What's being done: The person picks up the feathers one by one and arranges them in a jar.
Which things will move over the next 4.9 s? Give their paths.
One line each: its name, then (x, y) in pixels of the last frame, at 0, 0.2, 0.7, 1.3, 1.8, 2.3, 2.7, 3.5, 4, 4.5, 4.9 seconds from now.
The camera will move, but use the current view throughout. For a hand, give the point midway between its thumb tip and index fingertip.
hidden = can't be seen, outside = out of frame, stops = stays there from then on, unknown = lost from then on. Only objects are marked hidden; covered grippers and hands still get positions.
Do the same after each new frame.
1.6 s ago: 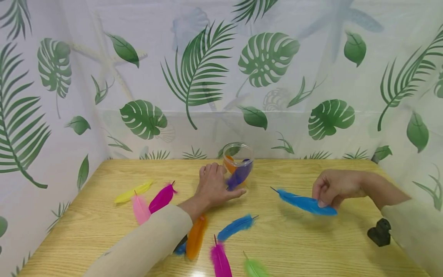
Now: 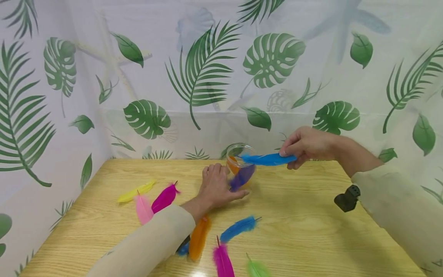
large blue feather: (267, 160) (264, 152) (243, 179) stops
right hand: (283, 155) (281, 148) (281, 141) (279, 165) (277, 182) (273, 191) (270, 199) (264, 205) (263, 207) (263, 207) (265, 204)

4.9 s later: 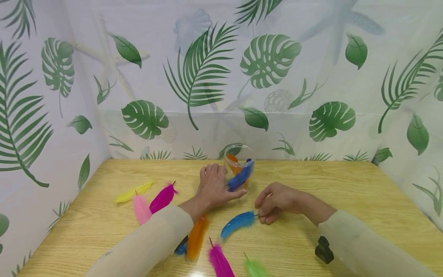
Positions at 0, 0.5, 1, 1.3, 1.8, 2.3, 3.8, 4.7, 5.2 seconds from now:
small blue feather: (239, 222) (244, 208) (249, 187) (253, 170) (259, 144) (250, 151) (250, 148) (238, 176) (238, 176)
right hand: (263, 203) (269, 192) (275, 176) (280, 161) (285, 139) (279, 137) (272, 140) (268, 164) (262, 193)

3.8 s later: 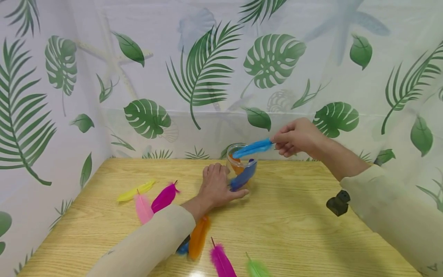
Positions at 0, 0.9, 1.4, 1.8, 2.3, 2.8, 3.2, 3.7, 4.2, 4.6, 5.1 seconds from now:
small blue feather: (253, 148) (241, 177) stops
light green feather: (258, 269) (258, 269) (258, 269) (258, 269) (258, 269) (259, 270) (254, 263) (251, 254) (246, 247) (243, 232) (240, 213)
right hand: (275, 140) (271, 164) (264, 193) (256, 221) (249, 238) (250, 242) (250, 240) (252, 224) (251, 207) (253, 197) (255, 180)

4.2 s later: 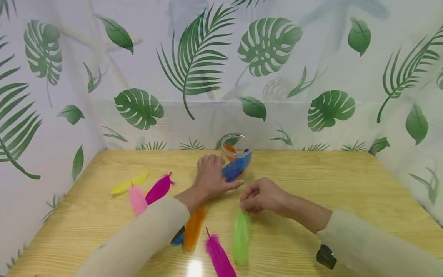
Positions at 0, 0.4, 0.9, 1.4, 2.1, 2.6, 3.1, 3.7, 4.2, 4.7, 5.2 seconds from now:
light green feather: (242, 237) (238, 223) (235, 204) (240, 192) (247, 159) (251, 139) (250, 139) (252, 134) (245, 141) (232, 166) (232, 166)
right hand: (247, 198) (248, 188) (250, 172) (255, 168) (268, 141) (275, 126) (275, 123) (278, 120) (272, 123) (262, 125) (265, 139)

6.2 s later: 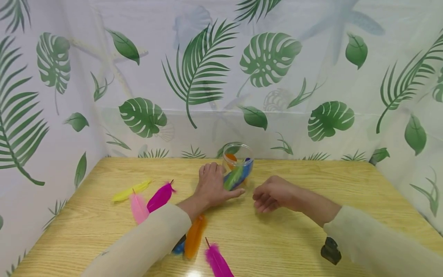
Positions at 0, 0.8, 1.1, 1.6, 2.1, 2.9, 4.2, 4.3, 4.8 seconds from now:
long magenta feather: (219, 262) (219, 262) (219, 262) (219, 262) (219, 262) (219, 263) (226, 259) stops
right hand: (258, 192) (243, 218) (236, 225) (227, 230) (223, 233) (223, 240) (233, 229) stops

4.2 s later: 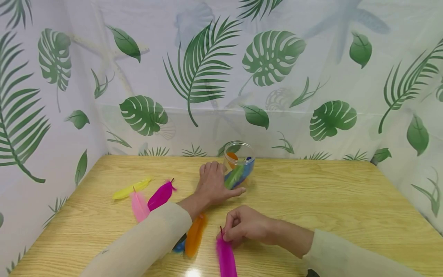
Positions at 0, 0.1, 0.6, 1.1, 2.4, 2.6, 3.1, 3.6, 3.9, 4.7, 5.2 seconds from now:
long magenta feather: (226, 258) (227, 258) (228, 257) (241, 252) (233, 239) (234, 237) (239, 219) (241, 193) (239, 174) (262, 144) (255, 140)
right hand: (234, 228) (233, 228) (234, 225) (234, 219) (237, 202) (237, 200) (243, 185) (248, 164) (255, 150) (282, 126) (276, 122)

